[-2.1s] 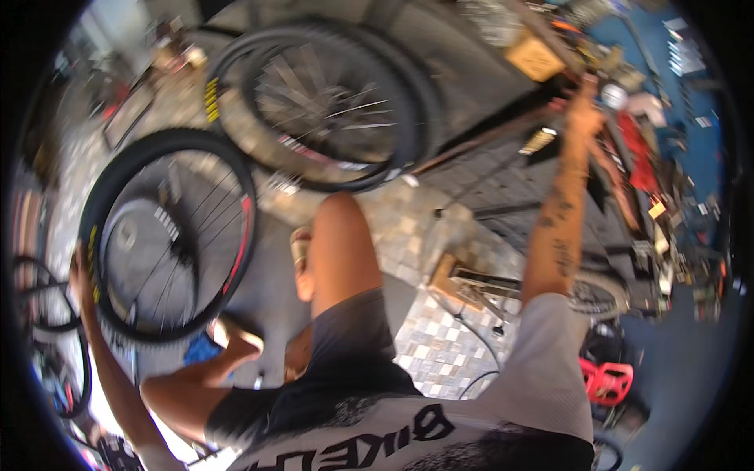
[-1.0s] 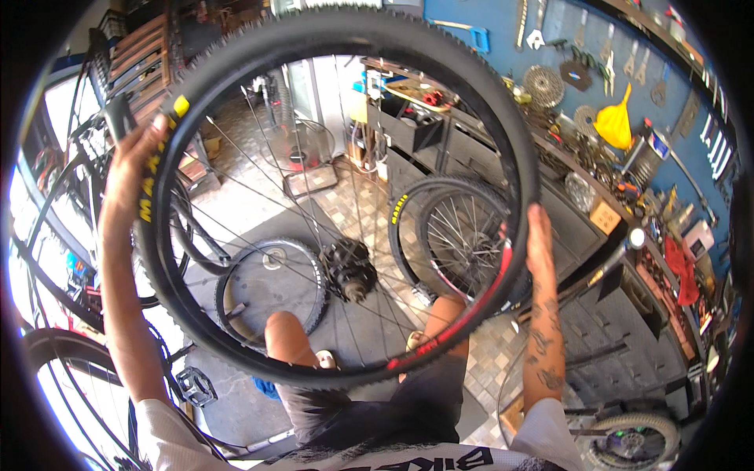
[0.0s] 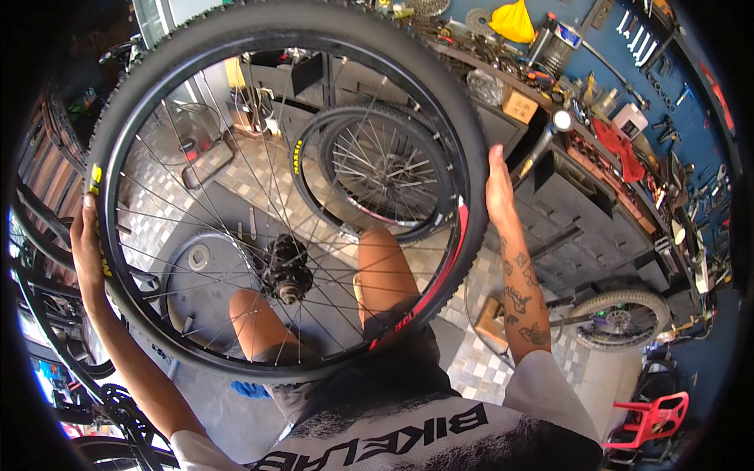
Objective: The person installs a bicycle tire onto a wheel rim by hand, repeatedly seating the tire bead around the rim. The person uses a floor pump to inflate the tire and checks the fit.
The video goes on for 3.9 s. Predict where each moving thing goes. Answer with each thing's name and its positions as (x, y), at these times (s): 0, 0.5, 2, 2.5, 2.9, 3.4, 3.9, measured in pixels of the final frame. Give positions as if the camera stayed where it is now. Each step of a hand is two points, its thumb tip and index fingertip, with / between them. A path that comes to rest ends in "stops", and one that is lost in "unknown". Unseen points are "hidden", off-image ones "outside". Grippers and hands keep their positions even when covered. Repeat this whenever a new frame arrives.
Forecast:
bicycle wheel with black Maxxis tire and red rim decal: (286, 206) (303, 213) (284, 216) (282, 214) (294, 219) (310, 218) (316, 225)
left hand: (87, 199)/(97, 207) (116, 257)/(136, 253) (113, 219)/(134, 197) (139, 266)/(162, 257) (145, 279)/(162, 269) stops
right hand: (499, 144)/(469, 152) (505, 151)/(482, 159) (473, 83)/(455, 69) (476, 120)/(448, 130) (500, 142)/(461, 149) (515, 151)/(472, 151) (516, 153)/(478, 151)

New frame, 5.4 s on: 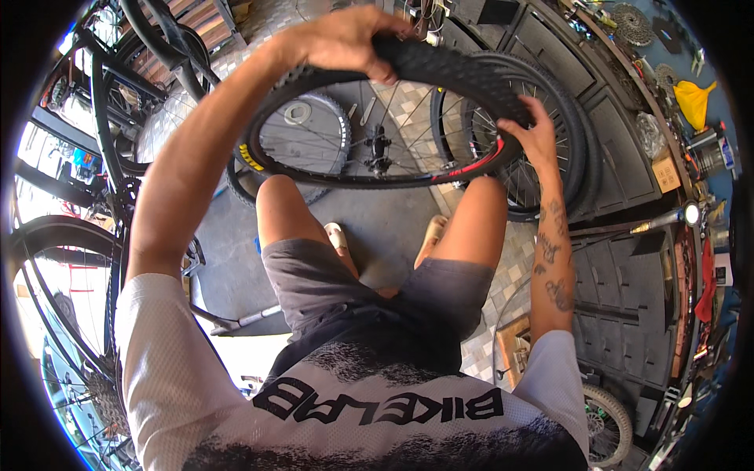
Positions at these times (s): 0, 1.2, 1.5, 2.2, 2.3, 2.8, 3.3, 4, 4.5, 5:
bicycle wheel with black Maxxis tire and red rim decal: (379, 124) (390, 155) (389, 160) (389, 164) (387, 165) (393, 164) (394, 161) (393, 158) (388, 160) (389, 166)
left hand: (384, 83)/(416, 47) (395, 108)/(389, 92) (400, 105)/(393, 87) (402, 121)/(399, 102) (404, 116)/(399, 101) (418, 111)/(414, 97) (378, 120)/(376, 90) (392, 118)/(385, 95) (394, 109)/(383, 91) (406, 125)/(398, 100)
right hand: (491, 127)/(510, 100) (411, 114)/(421, 88) (409, 116)/(420, 91) (423, 122)/(436, 106) (423, 121)/(437, 104) (423, 122)/(439, 106) (433, 131)/(452, 108) (409, 120)/(427, 100) (406, 113)/(420, 94) (420, 127)/(429, 104)

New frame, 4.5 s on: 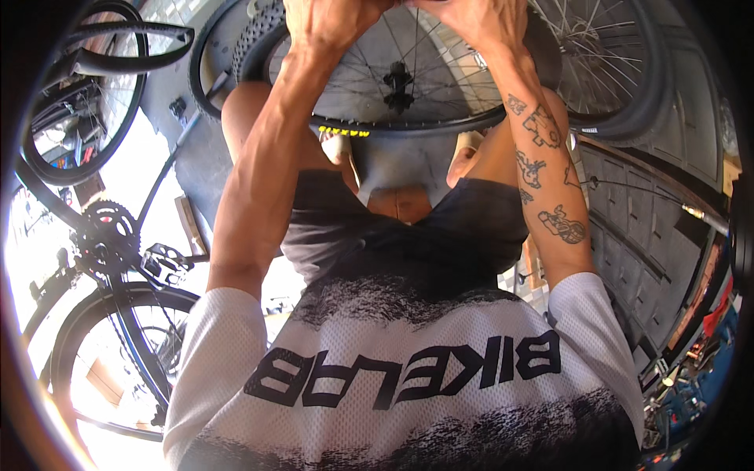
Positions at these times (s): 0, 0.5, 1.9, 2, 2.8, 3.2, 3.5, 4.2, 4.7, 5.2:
bicycle wheel with black Maxxis tire and red rim decal: (395, 71) (398, 73) (400, 75) (400, 75) outside outside outside outside outside outside
left hand: outside (420, 12)/outside (451, 11)/outside (451, 10)/outside (209, 106)/(251, 86) (231, 71)/(259, 66) (251, 79)/(281, 63) (212, 100)/(238, 64) (206, 111)/(230, 72) (206, 120)/(228, 73)
right hand: outside (444, 15)/outside (463, 25)/(483, 1) (464, 23)/outside outside (695, 200)/(698, 248) unknown

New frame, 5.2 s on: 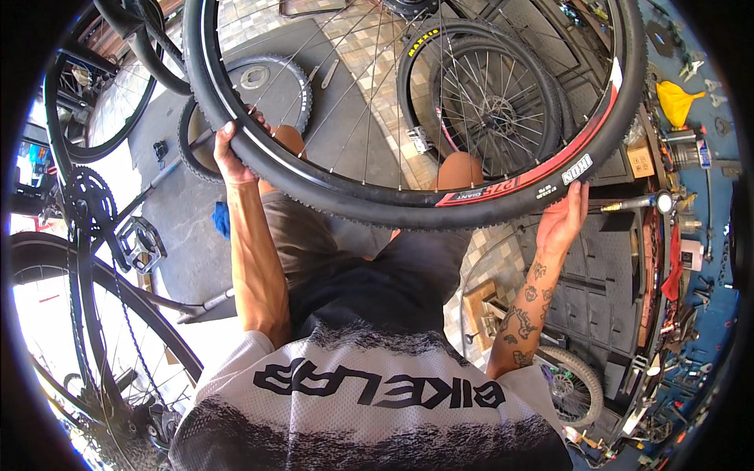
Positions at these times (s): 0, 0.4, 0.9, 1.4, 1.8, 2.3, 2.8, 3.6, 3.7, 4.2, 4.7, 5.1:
bicycle wheel with black Maxxis tire and red rim decal: (412, 65) (409, 68) (385, 95) (370, 142) (371, 125) (368, 128) (373, 118) (382, 124) (384, 122) (393, 134) (383, 136) (358, 116)
left hand: (228, 127)/(249, 104) (226, 126)/(245, 103) (204, 112)/(228, 85) (260, 96)/(264, 103) (325, 81)/(307, 47) (383, 84)/(382, 60) (387, 68)/(379, 53) (395, 77)/(392, 57) (398, 77)/(393, 57) (381, 88)/(380, 58) (301, 108)/(296, 73) (323, 103)/(303, 68)
right hand: (581, 185)/(577, 164) (582, 182)/(578, 161) (563, 157)/(576, 137) (494, 134)/(485, 144) (429, 90)/(452, 70) (404, 91)/(414, 67) (405, 77)/(414, 57) (411, 83)/(418, 64) (411, 81)/(420, 60) (389, 92)/(406, 72) (533, 102)/(553, 99) (642, 185)/(635, 190)

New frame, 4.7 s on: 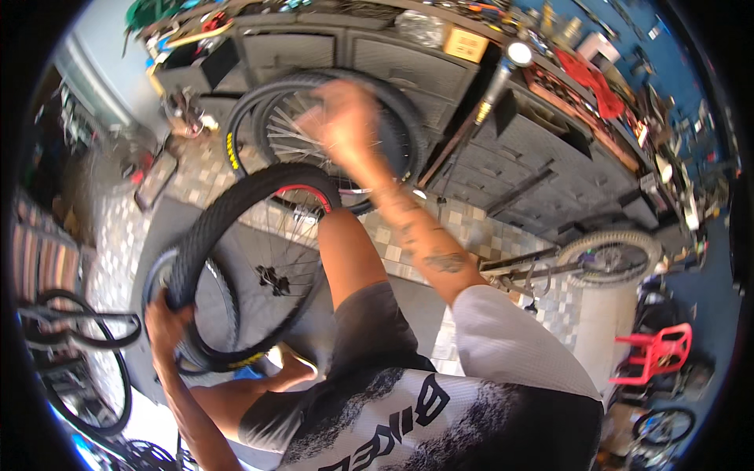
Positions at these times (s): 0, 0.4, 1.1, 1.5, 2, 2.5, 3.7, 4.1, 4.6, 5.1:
bicycle wheel with black Maxxis tire and red rim decal: (257, 268) (222, 285) (222, 282) (225, 281) (219, 284) (223, 285) (225, 286) (224, 286) (224, 286) (232, 277)
blue tire inflator with round gauge and hose: (517, 55) (527, 54) (337, 238) (270, 299) (245, 303) (243, 309) (247, 316) (247, 316) (247, 318) (289, 261)
left hand: (191, 310)/(168, 289) (194, 302)/(166, 287) (214, 290)/(185, 286) (230, 309)/(208, 315) (196, 298)/(184, 312) (178, 304)/(194, 300) (180, 307)/(206, 302) (180, 307)/(207, 303) (182, 308)/(209, 302) (260, 290)/(222, 284)
right hand: (310, 133)/(326, 105) (496, 54)/(497, 63) (337, 242)/(339, 230) (291, 323)/(299, 314) (262, 333)/(273, 329) (262, 338)/(269, 329) (263, 339)/(276, 331) (264, 339)/(278, 332) (265, 340)/(279, 329) (319, 267)/(327, 277)

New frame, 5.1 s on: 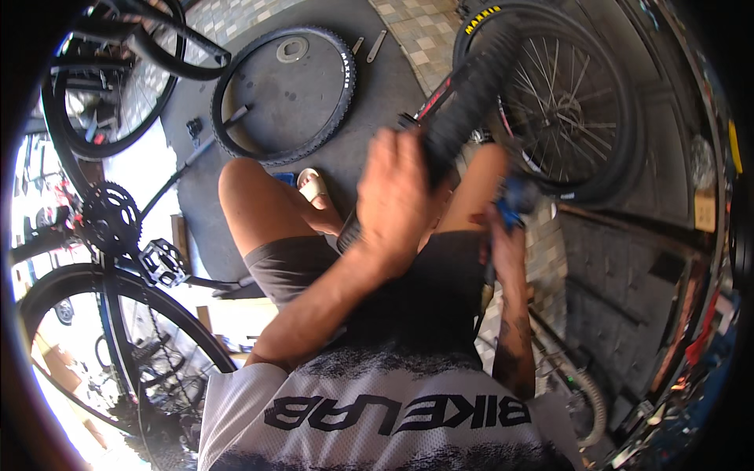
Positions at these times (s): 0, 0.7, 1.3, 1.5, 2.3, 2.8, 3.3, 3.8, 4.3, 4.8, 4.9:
bicycle wheel with black Maxxis tire and red rim decal: (436, 135) (452, 180) (464, 173) (488, 172) (476, 176) (489, 149) (567, 104) (584, 127) (589, 131) (594, 133) (593, 137)
blue tire inflator with round gauge and hose: (516, 198) (587, 223) (597, 217) (696, 234) (722, 264) (722, 264) (722, 264) (722, 264) (722, 264) hidden hidden
left hand: (445, 176)/(419, 130) (512, 280)/(507, 228) (506, 279)/(504, 224) (494, 267)/(495, 216) (495, 244)/(486, 208) (374, 172)/(373, 186) (332, 106)/(379, 106) (342, 106)/(386, 102) (338, 106)/(377, 99) (329, 106)/(370, 114) (328, 106)/(369, 111)
right hand: (493, 206)/(480, 214) (568, 234)/(564, 242) (583, 227)/(578, 231) (681, 221)/(676, 226) (669, 200)/(662, 211) (565, 113)/(609, 77) (716, 296)/(707, 270) (699, 334)/(695, 305) (695, 337)/(684, 309) (693, 334)/(687, 305) (694, 339)/(690, 306)

